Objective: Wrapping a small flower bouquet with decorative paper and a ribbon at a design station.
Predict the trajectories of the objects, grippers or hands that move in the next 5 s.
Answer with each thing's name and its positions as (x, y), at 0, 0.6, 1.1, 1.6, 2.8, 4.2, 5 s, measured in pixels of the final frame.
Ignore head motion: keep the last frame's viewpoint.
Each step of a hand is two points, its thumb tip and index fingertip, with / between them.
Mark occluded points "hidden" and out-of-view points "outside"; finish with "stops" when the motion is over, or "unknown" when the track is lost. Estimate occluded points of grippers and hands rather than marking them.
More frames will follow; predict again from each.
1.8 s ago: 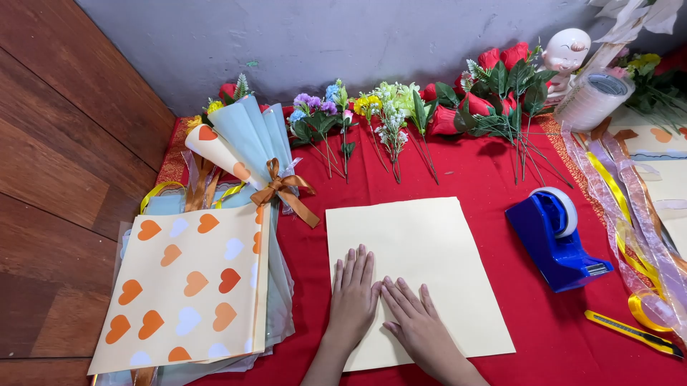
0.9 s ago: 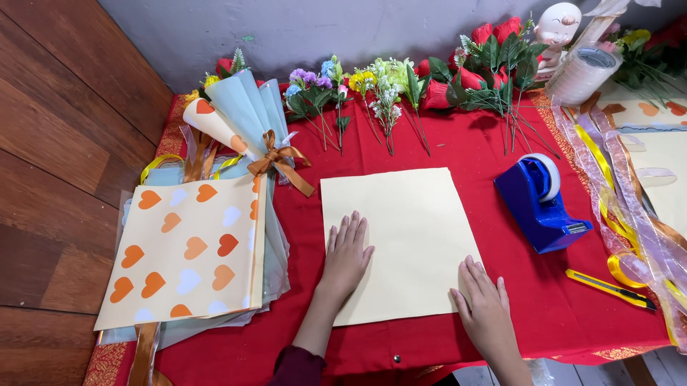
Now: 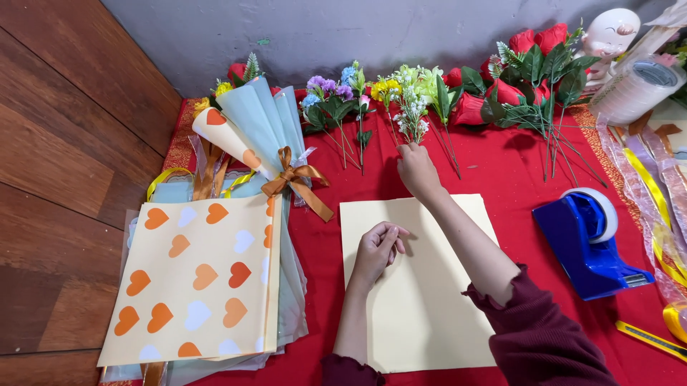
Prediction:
yellow artificial carnation stem: (388, 102) (386, 92) (386, 128) (384, 135) (379, 132) (379, 130) (434, 160)
red artificial rose with leaves: (552, 57) (552, 57) (552, 57) (552, 57) (555, 59) (584, 46) (664, 161)
left hand: (395, 229)/(406, 233) (377, 215)/(387, 218) (384, 218)/(383, 214) (393, 218)/(393, 214) (392, 218)/(391, 217) (390, 216)/(391, 215) (427, 256)/(434, 236)
right hand: (400, 162)/(399, 151) (388, 154)/(388, 149) (385, 216)/(382, 209) (531, 135)/(532, 125) (557, 135)/(546, 116) (566, 80)/(570, 75) (594, 323)/(594, 310)

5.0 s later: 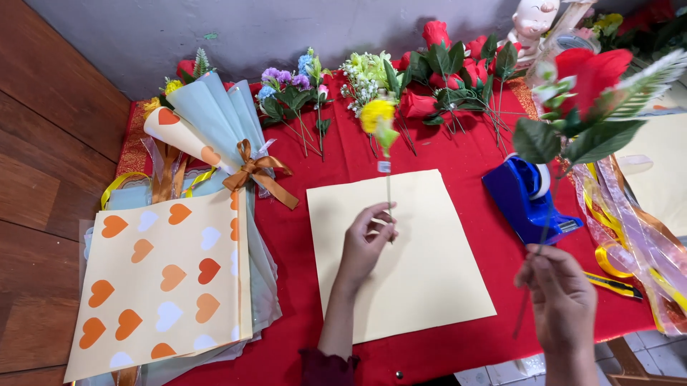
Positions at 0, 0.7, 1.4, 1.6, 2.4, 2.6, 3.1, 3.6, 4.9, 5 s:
yellow artificial carnation stem: (382, 131) (425, 194) (460, 236) (455, 235) (483, 246) (480, 241) (474, 227) (464, 241) (495, 232) (499, 236)
red artificial rose with leaves: (580, 113) (482, 174) (537, 224) (529, 223) (488, 223) (473, 212) (438, 207) (440, 207) (452, 209) (455, 211)
left hand: (390, 225)/(394, 206) (434, 302)/(442, 284) (425, 332)/(436, 327) (427, 336)/(434, 333) (437, 336)/(449, 357) (422, 324)/(438, 340) (417, 324)/(436, 321) (424, 329)/(433, 349) (425, 332)/(442, 344) (425, 332)/(440, 347)
right hand: (538, 263)/(537, 252) (437, 292)/(437, 285) (458, 278)/(454, 297) (451, 275)/(445, 297) (461, 281)/(449, 294) (448, 273)/(420, 274) (420, 292)/(414, 299) (430, 290)/(428, 295) (453, 278)/(442, 270) (451, 287)/(447, 276)

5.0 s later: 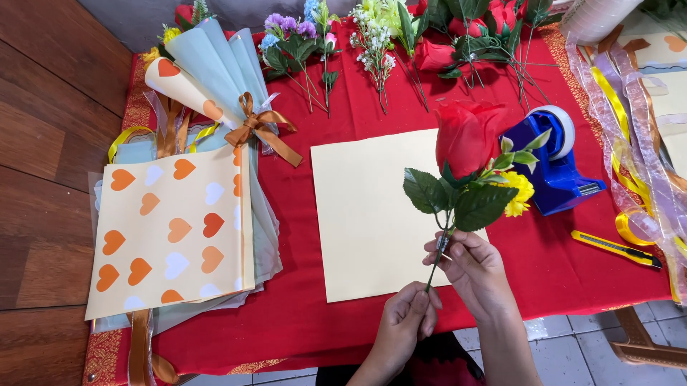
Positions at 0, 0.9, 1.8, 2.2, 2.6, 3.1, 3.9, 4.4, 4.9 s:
yellow artificial carnation stem: (511, 196) (482, 186) (485, 192) (459, 197) (463, 193) (469, 197) (466, 194) (462, 198) (455, 201)
red artificial rose with leaves: (462, 163) (468, 162) (440, 162) (414, 177) (418, 173) (429, 170) (426, 167) (429, 165) (433, 163)
left hand: (425, 290)/(439, 306) (425, 280)/(442, 291) (422, 288)/(420, 306) (402, 242)/(409, 256) (412, 249)/(406, 258) (421, 252)/(415, 262) (412, 251)/(420, 257) (415, 244)/(416, 250) (420, 245)/(421, 250)
right hand: (455, 249)/(451, 237) (439, 235)/(433, 234) (429, 242)/(430, 242) (410, 249)/(411, 246) (416, 246)/(412, 234) (423, 243)/(422, 226) (419, 242)/(420, 237) (418, 240)/(420, 242) (533, 199)/(527, 192)

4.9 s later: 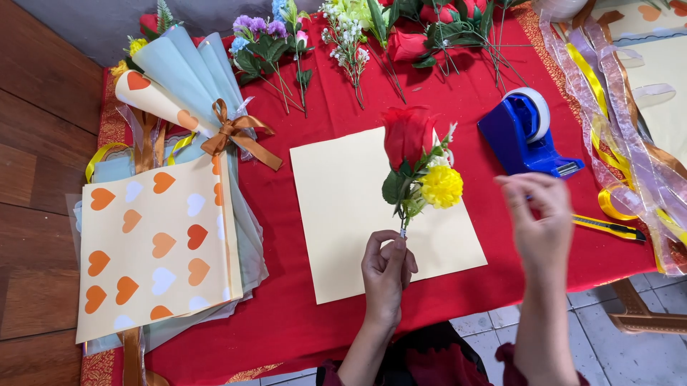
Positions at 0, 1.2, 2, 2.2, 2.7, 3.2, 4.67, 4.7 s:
yellow artificial carnation stem: (432, 193) (420, 187) (419, 187) (421, 188) (450, 194) (456, 195) (435, 180) (435, 180)
red artificial rose with leaves: (407, 157) (395, 153) (398, 152) (399, 152) (431, 154) (436, 154) (410, 140) (410, 140)
strip of clear tape: hidden (570, 136) (586, 177) (576, 208) (469, 256) (431, 245) stops
left hand: (400, 240)/(402, 244) (395, 238)/(397, 245) (398, 238)/(403, 245) (395, 238)/(402, 247) (415, 242)/(418, 251) (417, 244)/(419, 252) (405, 240)/(406, 252) (405, 240)/(405, 253)
right hand: (509, 185)/(503, 178) (591, 139)/(591, 136) (574, 179)/(574, 191) (577, 202)/(573, 207) (468, 259)/(466, 260) (440, 248)/(438, 265) (431, 234)/(430, 243) (431, 234)/(433, 244)

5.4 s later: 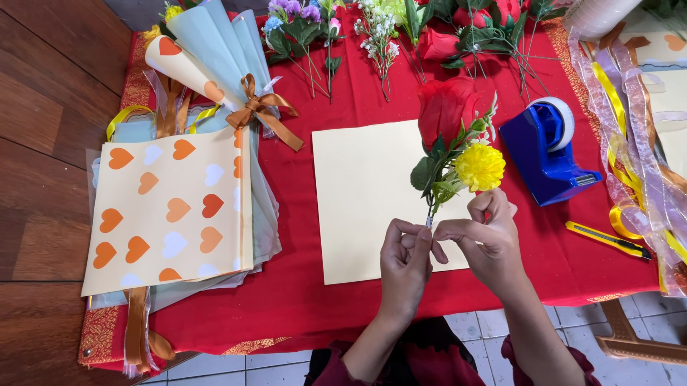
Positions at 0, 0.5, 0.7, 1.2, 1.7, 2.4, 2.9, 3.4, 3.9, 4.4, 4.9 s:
yellow artificial carnation stem: (469, 175) (482, 179) (480, 180) (473, 181) (455, 179) (456, 194) (472, 190) (463, 154) (393, 121) (450, 107) (441, 92)
red artificial rose with leaves: (445, 132) (454, 135) (451, 136) (458, 138) (443, 130) (491, 140) (468, 137) (445, 114) (413, 89) (469, 79) (451, 61)
left hand: (426, 229)/(424, 240) (432, 233)/(427, 243) (432, 235)/(430, 245) (430, 231)/(429, 243) (424, 231)/(423, 244) (441, 247)/(441, 258) (437, 235)/(433, 250) (424, 206)/(422, 219) (394, 168)/(401, 170) (422, 186)/(436, 187) (414, 182)/(425, 189)
right hand: (444, 222)/(436, 231) (440, 215)/(429, 231) (443, 214)/(427, 222) (434, 225)/(432, 202) (439, 229)/(438, 227) (455, 233)/(442, 218) (450, 232)/(459, 219) (429, 242)/(427, 212) (396, 155)/(393, 152) (437, 147)/(435, 142) (419, 154)/(419, 146)

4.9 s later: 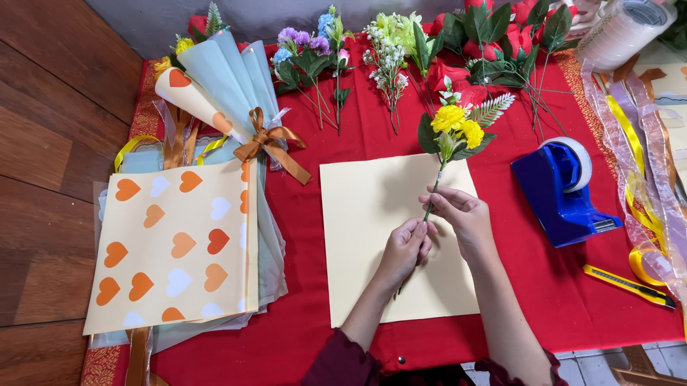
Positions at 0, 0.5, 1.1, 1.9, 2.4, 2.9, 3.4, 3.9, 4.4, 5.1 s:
yellow artificial carnation stem: (453, 135) (437, 126) (511, 122) (441, 169) (405, 193) (390, 199) (391, 200) stops
red artificial rose with leaves: (464, 104) (447, 94) (465, 108) (447, 163) (384, 175) stops
plain cream wrapping paper sheet: (406, 234) (406, 234) (408, 237) (409, 246) stops
left hand: (425, 222)/(436, 230) (419, 218)/(432, 227) (352, 276)/(360, 248) (393, 301)/(379, 267) (395, 302)/(385, 268) (395, 302)/(384, 270) (397, 312)/(400, 303) (419, 328)/(419, 308) (433, 340)/(423, 308) (437, 341)/(422, 303)
right hand: (430, 196)/(430, 187) (420, 205)/(420, 200) (482, 216)/(471, 206) (455, 279)/(453, 257) (419, 267)/(416, 250) (423, 287)/(419, 266) (447, 317)/(438, 304) (442, 326)/(431, 314) (441, 324)/(429, 310) (485, 309)/(473, 297)

